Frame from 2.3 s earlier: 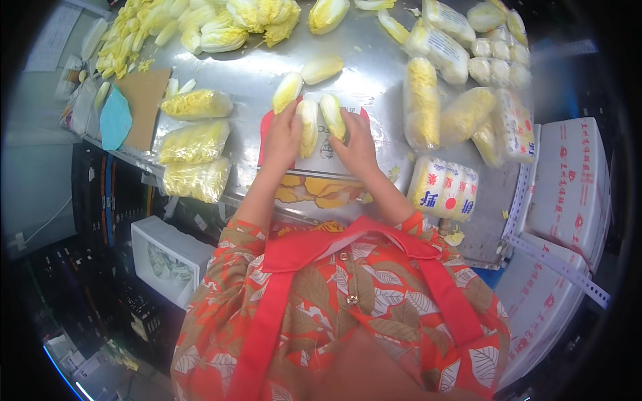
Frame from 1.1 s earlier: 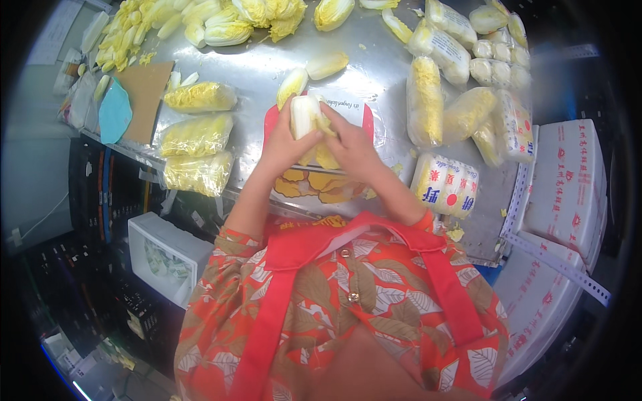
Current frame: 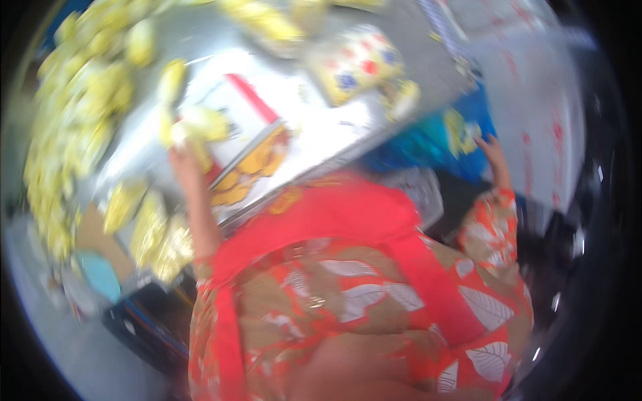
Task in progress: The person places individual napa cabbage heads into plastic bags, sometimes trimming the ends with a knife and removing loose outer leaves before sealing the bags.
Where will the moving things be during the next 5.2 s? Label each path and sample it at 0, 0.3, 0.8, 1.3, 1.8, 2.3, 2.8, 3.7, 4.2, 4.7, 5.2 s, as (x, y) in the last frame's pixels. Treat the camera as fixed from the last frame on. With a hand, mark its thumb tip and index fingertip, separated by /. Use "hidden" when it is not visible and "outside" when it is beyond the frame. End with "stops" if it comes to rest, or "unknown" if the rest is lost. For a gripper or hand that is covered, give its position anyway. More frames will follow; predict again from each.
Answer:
small napa cabbage head: (193, 143) (200, 130) (203, 132) (205, 129) (204, 130) (205, 127) (198, 123) (196, 122) (227, 89) (305, 109) (316, 129)
small napa cabbage head: (209, 123) (209, 123) (183, 114) (188, 114) (201, 117) (206, 112) (188, 114) (170, 114) (178, 84) (277, 105) (300, 127)
small napa cabbage head: (167, 122) (167, 122) (160, 120) (188, 141) (196, 150) (199, 147) (204, 136) (211, 135) (242, 104) (317, 123) (323, 142)
red and white KFC sheet: (239, 138) (239, 138) (239, 138) (239, 138) (233, 151) (237, 141) (244, 152) (244, 148) (257, 125) (320, 142) (326, 158)
left hand: (185, 142)/(180, 143) (197, 128)/(186, 129) (164, 119)/(143, 117) (181, 137)/(174, 132) (185, 148)/(178, 147) (188, 141)/(186, 152) (199, 135)/(202, 146) (201, 128)/(181, 116) (188, 140)/(184, 135) (238, 144)/(229, 141) (239, 136)/(230, 135)
right hand: (477, 137)/(486, 135) (343, 96)/(349, 93) (200, 141)/(191, 103) (200, 125)/(195, 92) (221, 103)/(213, 83) (229, 93)/(236, 93) (215, 159)/(196, 102) (211, 148)/(185, 117) (252, 122)/(224, 75) (328, 145)/(305, 100) (336, 164)/(311, 118)

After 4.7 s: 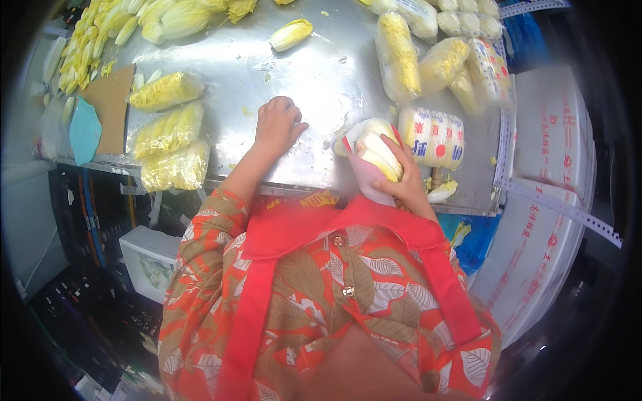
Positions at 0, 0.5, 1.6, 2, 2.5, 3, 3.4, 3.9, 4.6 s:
small napa cabbage head: (381, 146) (378, 167) (369, 154) (373, 158) (374, 161) (379, 167) (381, 165) (392, 165) (386, 164)
small napa cabbage head: (381, 130) (379, 150) (369, 136) (373, 141) (374, 144) (379, 150) stops
small napa cabbage head: (379, 162) (373, 180) (366, 169) (370, 172) (371, 174) (375, 178) (376, 176) (389, 177) (384, 175)
red and white KFC sheet: (369, 177) (364, 193) (358, 185) (361, 187) (361, 190) (365, 193) (366, 191) (379, 195) (375, 193)
clear plastic bag: (296, 95) (296, 95) (296, 95) (296, 95) (296, 95) (296, 95) (296, 95) (294, 94) (291, 83)
left hand: (302, 128)/(297, 120) (307, 123)/(302, 116) (314, 123)/(305, 116) (311, 118)/(303, 107) (309, 124)/(304, 118) (317, 137)/(316, 107) (307, 111)/(304, 108) (305, 132)/(303, 120) (300, 113)/(299, 110)
right hand: (377, 185)/(383, 139) (371, 203)/(378, 156) (366, 192)/(370, 145) (369, 196)/(374, 150) (371, 197)/(375, 152) (376, 200)/(380, 156) (377, 199)/(380, 155) (392, 202)/(392, 157) (386, 198)/(385, 155)

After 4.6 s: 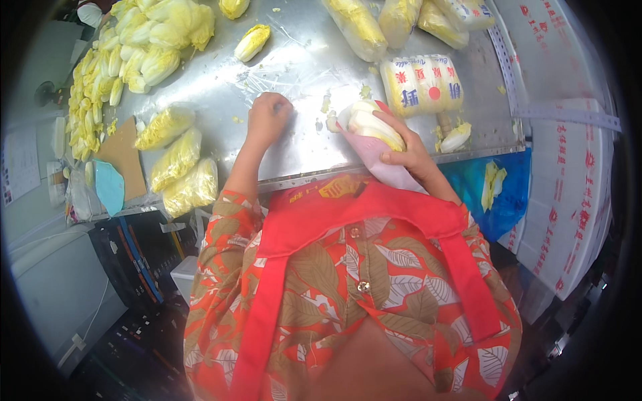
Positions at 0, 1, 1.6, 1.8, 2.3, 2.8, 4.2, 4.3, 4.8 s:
small napa cabbage head: (376, 123) (363, 115) (369, 113) (368, 114) (335, 144) (334, 115) hidden hidden (257, 74)
small napa cabbage head: (367, 108) (348, 107) (356, 105) (353, 107) (309, 129) (330, 96) hidden hidden (260, 53)
small napa cabbage head: (379, 135) (372, 125) (380, 122) (378, 124) (355, 156) (345, 127) hidden hidden (258, 87)
red and white KFC sheet: (379, 157) (376, 149) (385, 148) (383, 148) (367, 179) (340, 149) (303, 100) (306, 95) (276, 117)
clear plastic bag: (271, 82) (255, 105) (266, 99) (266, 99) (271, 89) (235, 110) (226, 52) (236, 58) (256, 77)
left hand: (287, 106)/(285, 104) (273, 147)/(285, 143) (276, 153)/(269, 136) (275, 149)/(269, 139) (281, 123)/(276, 121) (297, 111)/(290, 109) (239, 91)/(256, 80) (248, 101)/(268, 91) (251, 105)/(251, 94)
right hand: (387, 158)/(377, 116) (389, 148)/(368, 106) (400, 147)/(376, 104) (399, 149)/(375, 107) (384, 176)/(333, 126) (347, 147)/(337, 98) (317, 105)/(293, 96) (313, 98)/(289, 90) (263, 102)/(266, 60)

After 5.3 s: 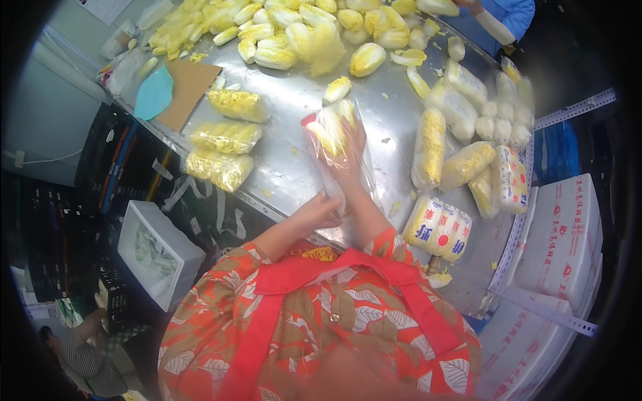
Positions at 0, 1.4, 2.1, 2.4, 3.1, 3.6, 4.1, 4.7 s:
small napa cabbage head: (332, 128) (322, 132) (300, 128) (287, 126) (262, 123) (307, 119) (315, 146) (316, 139)
small napa cabbage head: (346, 114) (337, 121) (320, 121) (309, 121) (291, 129) (332, 119) (335, 141) (341, 136)
small napa cabbage head: (321, 137) (311, 138) (286, 135) (271, 134) (241, 119) (289, 124) (301, 150) (303, 150)
red and white KFC sheet: (329, 175) (338, 166) (362, 80) (482, 71) (344, 168) stops
clear plastic bag: (338, 155) (331, 153) (318, 134) (293, 119) (271, 111) (312, 110) (324, 164) (330, 175)
left hand: (339, 197)/(339, 194) (318, 180)/(319, 175) (295, 122)/(298, 116) (270, 91)/(277, 97) (205, 68)/(221, 71) (255, 76)/(265, 81) (291, 210)/(300, 201) (317, 215)/(318, 200)
right hand: (318, 147)/(343, 119) (353, 208)/(352, 197) (432, 43)/(429, 44) (571, 93)/(579, 82) (338, 104)/(337, 83) (369, 82)/(367, 86) (372, 181)/(366, 174) (346, 105)/(340, 91)

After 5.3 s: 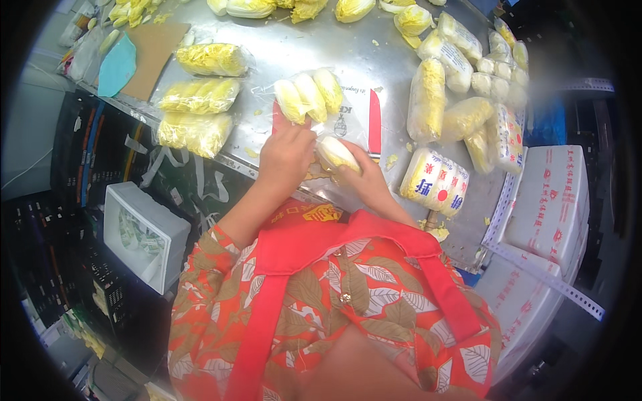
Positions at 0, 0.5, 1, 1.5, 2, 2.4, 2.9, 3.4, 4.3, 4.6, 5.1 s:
small napa cabbage head: (290, 101) (290, 101) (297, 116) (294, 121) (287, 115) (274, 104) stops
small napa cabbage head: (338, 155) (313, 108) (312, 108) (299, 97) (300, 99) (293, 96) stops
clear plastic bag: (316, 120) (316, 115) (327, 118) (327, 118) (321, 119) (312, 131) stops
left hand: (313, 144)/(314, 138) (328, 144)/(328, 133) (294, 93)/(296, 85) (304, 97)/(300, 82) (303, 90)/(309, 71) (340, 105)/(350, 84) (287, 175)/(275, 173) (287, 179)/(284, 177) (287, 179)/(289, 181) (263, 176)/(256, 165) (277, 147)/(277, 144)
right hand: (340, 170)/(340, 146) (313, 126)/(325, 98) (318, 123)/(322, 105) (305, 115)/(305, 99) (301, 122)/(304, 97) (349, 170)/(351, 155) (372, 164)/(371, 146) (318, 185)/(316, 179) (330, 205)/(335, 199) (396, 284)/(402, 284) (374, 122)/(375, 135)

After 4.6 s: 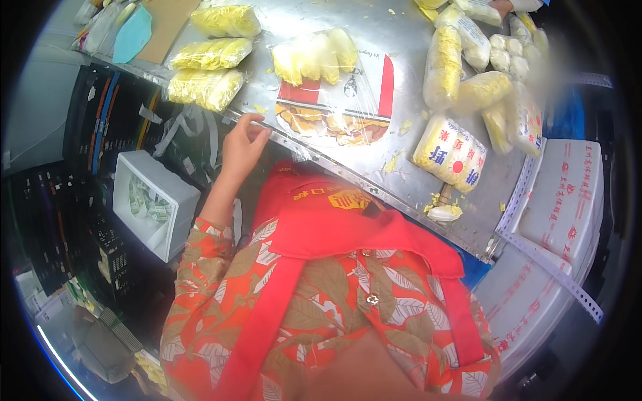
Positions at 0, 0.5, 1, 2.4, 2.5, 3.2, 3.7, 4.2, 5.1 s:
small napa cabbage head: (326, 57) (326, 57) (326, 57) (305, 52) (306, 49) (339, 86) (339, 100) stops
small napa cabbage head: (344, 49) (344, 49) (344, 49) (327, 55) (328, 50) (360, 86) (358, 100) (360, 93) (359, 94)
small napa cabbage head: (287, 64) (287, 64) (287, 64) (262, 61) (263, 58) (298, 92) (299, 99) (299, 100) (305, 108)
small napa cabbage head: (307, 58) (307, 58) (307, 58) (284, 58) (284, 56) (319, 89) (318, 98) (319, 96) (322, 102)
clear plastic bag: (321, 90) (323, 90) (319, 93) (295, 51) (296, 47) (329, 73) (328, 99) stops
left hand: (270, 132)/(264, 121) (286, 103)/(285, 99) (276, 105)/(280, 98) (237, 36)/(247, 45) (236, 29)/(247, 39) (278, 65)/(286, 79) (283, 86)/(283, 101) (286, 64)/(288, 74) (285, 82)/(281, 79)
right hand: (405, 260)/(411, 261) (387, 82)/(388, 96) (369, 85)/(371, 74) (349, 42)/(346, 36) (350, 24)/(347, 29) (380, 64)/(377, 76) (373, 97)/(373, 109) (369, 88)/(375, 94) (365, 66)/(360, 61)

